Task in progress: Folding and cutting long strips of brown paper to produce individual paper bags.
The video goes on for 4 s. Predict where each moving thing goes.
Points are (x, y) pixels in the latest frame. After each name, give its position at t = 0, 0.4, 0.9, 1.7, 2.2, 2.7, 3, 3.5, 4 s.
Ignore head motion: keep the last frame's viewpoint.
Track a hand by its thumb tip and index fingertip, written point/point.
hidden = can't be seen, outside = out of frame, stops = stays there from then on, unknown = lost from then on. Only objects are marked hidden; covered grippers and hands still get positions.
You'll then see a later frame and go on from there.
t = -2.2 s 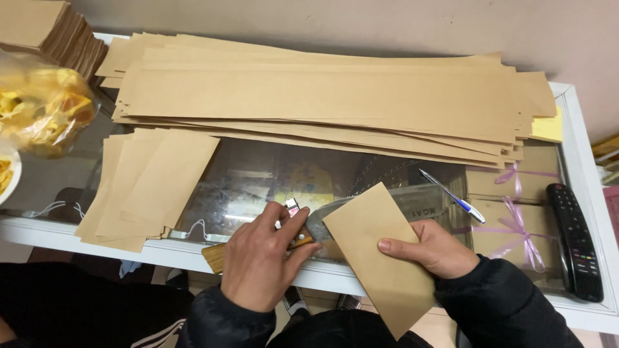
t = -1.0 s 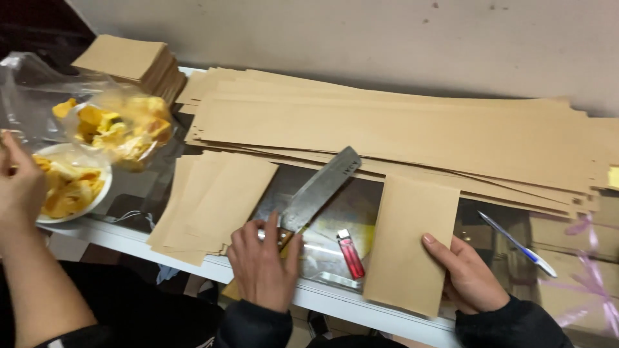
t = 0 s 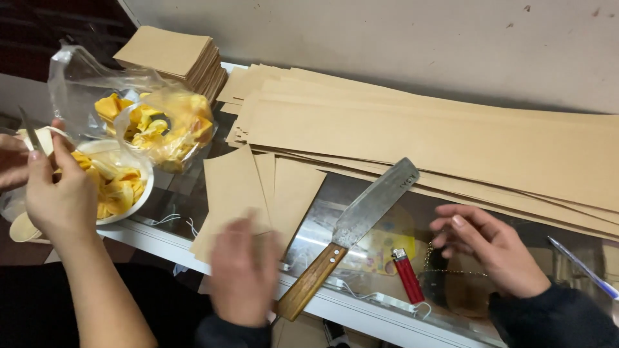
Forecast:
cleaver with wooden handle: (350, 232) (346, 228) (315, 235) stops
long brown paper strip: (445, 150) (445, 150) (452, 138) (470, 150) (438, 227) (402, 245) (426, 245) (492, 261) (454, 275)
left hand: (274, 237)/(255, 211) (331, 266)/(318, 226) (295, 270)/(291, 237) (398, 282)/(386, 279) (335, 221)/(361, 206) (315, 218)/(295, 206) (281, 209)/(269, 200) (428, 283)/(480, 239) (458, 311)/(499, 277)
right hand: (456, 222)/(436, 214) (447, 178)/(450, 155) (448, 168)/(450, 163) (487, 155)/(484, 157) (481, 252)/(464, 237) outside outside outside/(613, 295) (569, 311)/(554, 315)

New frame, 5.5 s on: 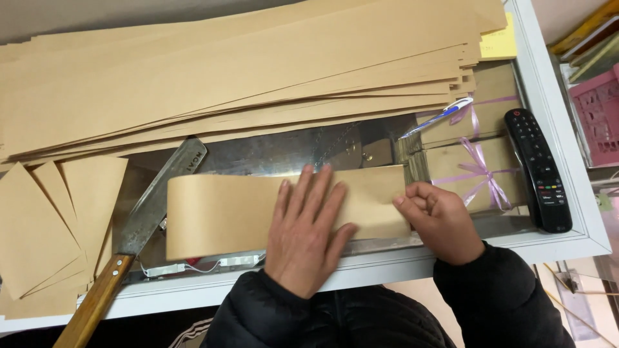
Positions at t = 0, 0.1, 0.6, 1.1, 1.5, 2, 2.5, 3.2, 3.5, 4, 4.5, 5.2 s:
red lighter: (177, 249) (177, 249) (177, 249) (177, 249) (177, 249) (177, 249) (182, 235) (216, 215) (231, 210) (215, 175) (236, 219) (211, 228)
long brown paper strip: (285, 213) (281, 216) (358, 202) (366, 197) (364, 197) (351, 201) (352, 195) (353, 195) (353, 193) (355, 193) (356, 191) (370, 185)
left hand: (355, 227)/(344, 184) (364, 212)/(354, 174) (300, 236)/(290, 201) (256, 247)/(255, 212) (256, 255)/(252, 215) (266, 255)/(255, 212) (198, 245)/(179, 228) (224, 223)/(221, 208) (229, 215)/(228, 210) (212, 184)/(214, 182) (232, 234)/(230, 225) (210, 256)/(186, 214)
right hand: (396, 199)/(405, 212) (397, 197)/(400, 210) (464, 184)/(464, 194) (471, 171)/(473, 178) (471, 168)/(479, 183) (286, 241)/(280, 220) (266, 242)/(256, 205) (261, 254)/(251, 217) (263, 254)/(250, 216) (264, 253)/(252, 216) (262, 252)/(255, 218) (286, 227)/(272, 193)

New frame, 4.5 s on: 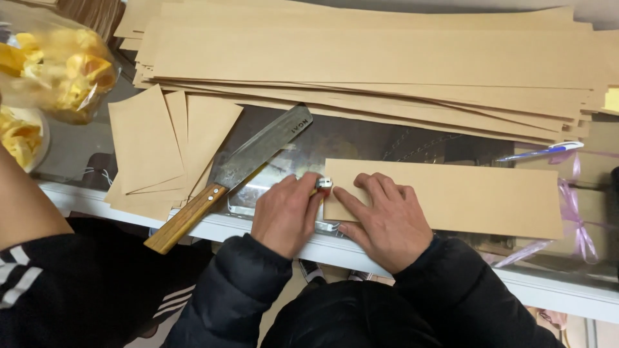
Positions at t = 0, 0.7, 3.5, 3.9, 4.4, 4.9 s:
red lighter: (321, 189) (309, 178) stops
long brown paper strip: (442, 197) (464, 193) (464, 193) (464, 193) (490, 199) (465, 224)
left hand: (320, 199)/(319, 191) (297, 211)/(288, 168) (468, 208)/(482, 187) (388, 199)/(386, 176) (332, 193)/(330, 176) (358, 192)/(338, 162)
right hand: (339, 225)/(337, 193) (378, 205)/(374, 171) outside (536, 171)/(535, 139) (419, 190)/(431, 146) (425, 183)/(425, 188)

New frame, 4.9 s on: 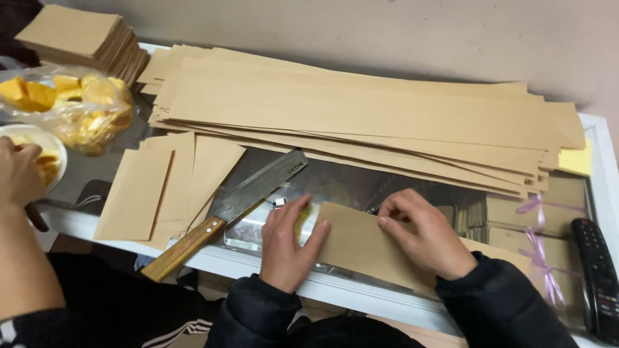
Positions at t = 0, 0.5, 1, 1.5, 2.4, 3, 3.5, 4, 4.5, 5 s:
cleaver with wooden handle: (229, 209) (229, 209) (235, 211) (261, 207) (302, 214) (302, 211) (303, 212) (303, 216) (302, 214) (331, 214)
long brown paper strip: (416, 256) (412, 275) (423, 256) (420, 240) (461, 246) (457, 245) (456, 247) (455, 249) (459, 248) (442, 254)
left hand: (325, 224)/(311, 197) (334, 225)/(338, 225) (231, 233)/(216, 204) (261, 239)/(238, 203) (294, 238)/(281, 206) (295, 235)/(281, 205) (296, 237)/(281, 207) (296, 240)/(282, 209) (295, 239)/(281, 208) (329, 235)/(314, 204)
right hand: (382, 219)/(383, 223) (380, 247)/(388, 256) (412, 214)/(407, 222) (415, 205)/(413, 217) (460, 203)/(449, 211) (455, 202)/(446, 213) (454, 203)/(445, 214) (454, 206)/(444, 216) (458, 204)/(451, 217) (431, 214)/(428, 225)

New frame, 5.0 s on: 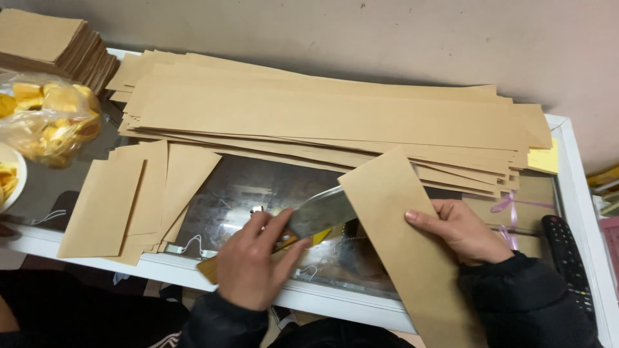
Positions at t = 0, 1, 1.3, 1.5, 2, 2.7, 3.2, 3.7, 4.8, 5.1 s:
cleaver with wooden handle: (308, 220) (291, 232) (322, 230) (321, 229) (281, 243) (295, 238) (311, 242) (275, 246) (219, 225) (175, 196)
long brown paper strip: (418, 256) (438, 261) (416, 262) (405, 266) (432, 263) (423, 273) (405, 273) (433, 278) (421, 279) (392, 249)
left hand: (306, 242)/(291, 211) (285, 256)/(269, 222) (318, 252)/(303, 221) (319, 246)/(303, 217) (279, 262)/(263, 228) (292, 257)/(276, 225) (322, 254)/(304, 222) (278, 267)/(260, 231) (245, 243)/(223, 213) (206, 220)/(186, 191)
right hand: (408, 216)/(406, 227) (430, 225)/(423, 236) (408, 229)/(402, 237) (398, 233)/(388, 239) (424, 229)/(419, 240) (408, 238)/(401, 247) (394, 244)/(385, 251) (416, 246)/(410, 254) (403, 253)/(397, 260) (370, 218)/(371, 221)

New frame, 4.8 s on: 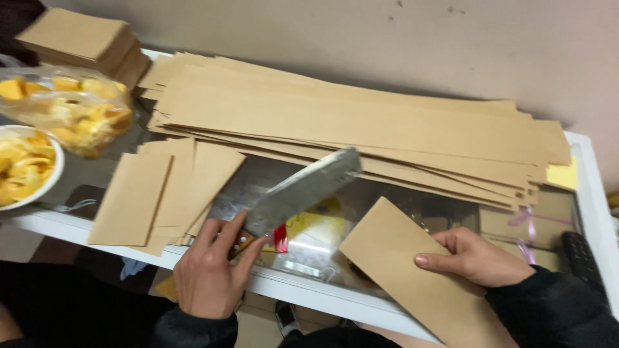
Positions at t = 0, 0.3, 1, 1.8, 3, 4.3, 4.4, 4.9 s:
cleaver with wooden handle: (267, 217) (225, 192) (232, 189) stops
long brown paper strip: (435, 288) (406, 256) (401, 224) (306, 213) (354, 238) stops
left hand: (264, 242)/(244, 212) (225, 218)/(208, 189) (267, 235)/(266, 216) (239, 212)/(247, 231) (361, 260)/(360, 227) (325, 251)/(323, 216) stops
right hand: (418, 261)/(411, 268) (386, 224)/(386, 228) (397, 199)/(388, 196) (406, 248)/(416, 262) (396, 241)/(405, 252) (397, 240)/(404, 254) (397, 240)/(406, 255) (399, 242)/(399, 254)

